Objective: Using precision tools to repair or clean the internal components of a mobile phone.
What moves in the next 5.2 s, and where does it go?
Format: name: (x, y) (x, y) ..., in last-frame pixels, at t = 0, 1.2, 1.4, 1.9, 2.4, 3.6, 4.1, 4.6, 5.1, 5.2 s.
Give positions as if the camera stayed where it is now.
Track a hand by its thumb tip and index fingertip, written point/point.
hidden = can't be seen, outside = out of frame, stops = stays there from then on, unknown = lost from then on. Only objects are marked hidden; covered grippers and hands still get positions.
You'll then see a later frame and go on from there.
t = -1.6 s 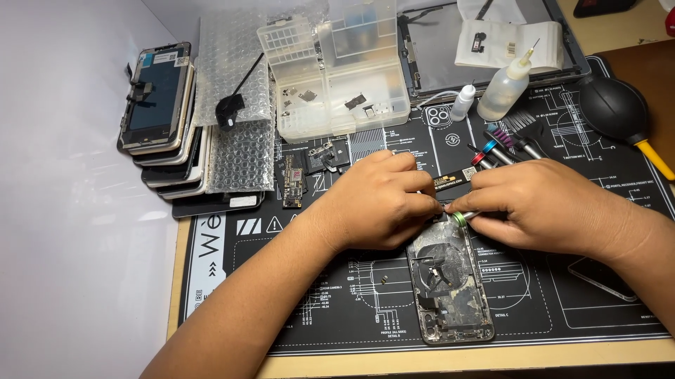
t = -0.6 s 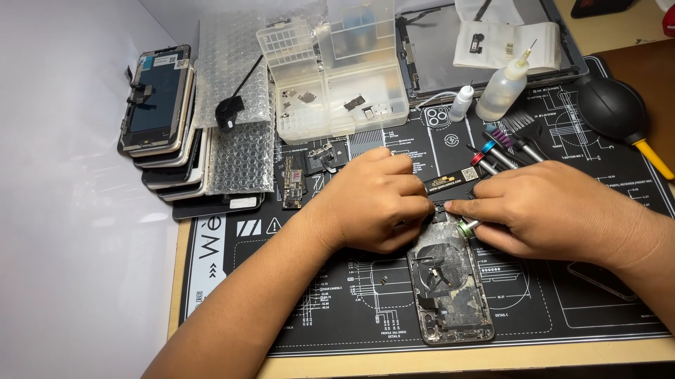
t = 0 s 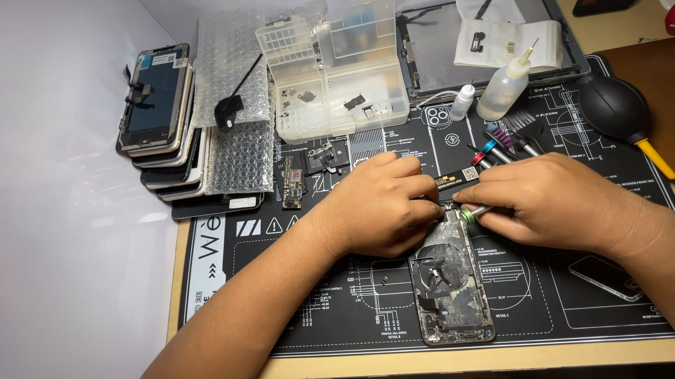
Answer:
precision screwdriver with green cap: (478, 212) (483, 204) (500, 211) (497, 202) (483, 197) (483, 199) (463, 214) (462, 213) (478, 195) (473, 203)
small black phone component: (446, 206) (452, 193) (459, 194) (455, 178) (453, 177) (457, 174) (438, 209) (440, 207) stops
left hand: (437, 225)/(430, 216) (450, 199)/(451, 190) (458, 205)/(460, 189) (445, 182)/(455, 172) (447, 185)/(453, 175) (446, 177)/(442, 184) (419, 216)/(409, 205) (430, 222)/(415, 214) stops
right hand: (482, 213)/(460, 201) (461, 202)/(465, 190) (473, 207)/(472, 195) (469, 191)/(467, 177) (466, 185)/(461, 170) (478, 183)/(465, 178) (471, 216)/(456, 205) (467, 215)/(459, 205) (473, 195)/(463, 188) (475, 206)/(459, 196)

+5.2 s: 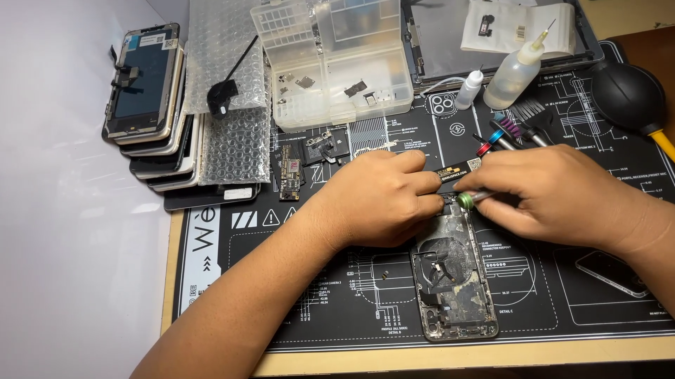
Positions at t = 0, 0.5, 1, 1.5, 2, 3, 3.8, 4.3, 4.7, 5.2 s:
precision screwdriver with green cap: (479, 196) (479, 198) (472, 205) (466, 206) (499, 176) (494, 199) (486, 183) (498, 181) (495, 187) (513, 178)
small black phone component: (448, 198) (449, 198) (442, 197) (442, 198) (452, 175) (461, 178) (458, 171) (462, 172) (468, 178) (476, 163)
left hand: (435, 214)/(419, 209) (433, 208)/(417, 207) (426, 190)/(426, 186) (426, 180)/(431, 177) (448, 178)/(445, 168) (455, 180)/(447, 185) (455, 174)/(449, 162) (460, 182)/(451, 170) (464, 189)/(465, 179) (444, 163)/(455, 148)
right hand: (480, 199)/(464, 188) (481, 202)/(464, 193) (469, 210)/(455, 195) (462, 206)/(460, 193) (474, 177)/(470, 172) (485, 183)/(470, 172) (475, 178)/(466, 167) (475, 178)/(469, 166) (481, 179)/(469, 171) (487, 173)/(484, 164)

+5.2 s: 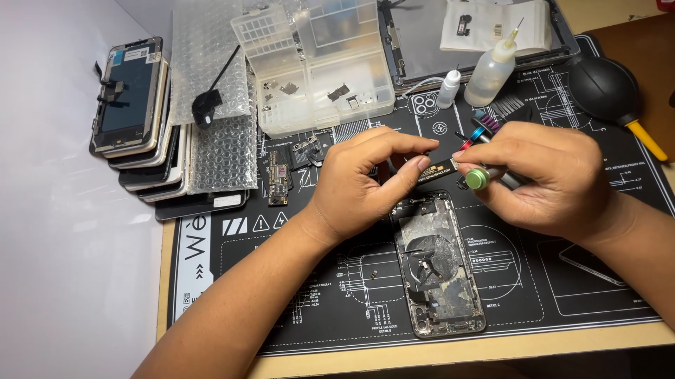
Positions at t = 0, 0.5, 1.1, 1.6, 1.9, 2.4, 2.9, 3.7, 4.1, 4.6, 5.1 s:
precision screwdriver with green cap: (489, 175) (492, 181) (492, 188) (465, 186) (462, 188) (464, 184) (472, 174) (477, 181) (478, 178) (480, 178) (475, 184)
small black phone component: (454, 161) (441, 166) (447, 179) (439, 181) (433, 188) (435, 184) (436, 172) (440, 181) (439, 176) stops
left hand: (423, 162)/(432, 148) (422, 174)/(428, 168) (437, 185)/(438, 174) (399, 173)/(412, 170) (416, 191)/(420, 185) (432, 188)/(421, 180) (432, 181)/(422, 173) (435, 184)/(428, 175) (433, 181)/(426, 172) (433, 185)/(426, 173) (424, 180)/(427, 168)
right hand: (464, 171)/(462, 162) (458, 181)/(456, 161) (460, 187)/(452, 173) (457, 186)/(444, 180) (455, 188)/(442, 184) (456, 184)/(440, 179) (456, 174)/(443, 168) (458, 179)/(452, 178) (458, 178)/(447, 174) (457, 183)/(448, 172) (455, 186)/(445, 177)

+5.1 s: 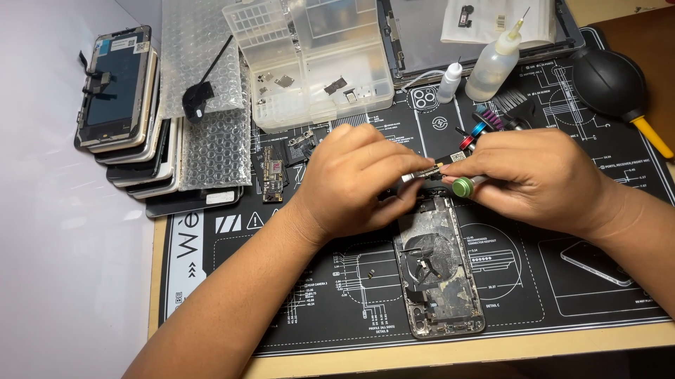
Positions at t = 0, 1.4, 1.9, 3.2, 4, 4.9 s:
precision screwdriver with green cap: (476, 182) (459, 194) (457, 194) (462, 186) stops
small black phone component: (439, 171) (433, 195) stops
left hand: (423, 177)/(426, 165) (426, 197)/(406, 200) (418, 196)/(403, 204) (423, 209)/(404, 205) (420, 207)/(406, 206) (417, 204)/(406, 206)
right hand: (454, 184)/(445, 175) (454, 196)/(439, 189) (455, 197)/(443, 193) (460, 190)/(450, 184) (458, 193)/(445, 188) (455, 193)/(454, 195)

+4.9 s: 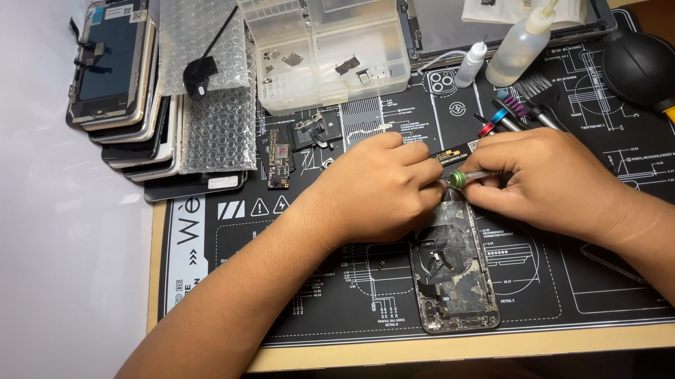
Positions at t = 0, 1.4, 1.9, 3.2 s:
precision screwdriver with green cap: (472, 176) (526, 88) (488, 88) (498, 85)
left hand: (431, 194)/(419, 196) (420, 213)/(448, 178) (425, 221)/(443, 184) (426, 223)/(444, 182)
right hand: (470, 184)/(469, 186) (507, 104)/(544, 38) (481, 100)/(517, 36) (496, 92)/(528, 31)

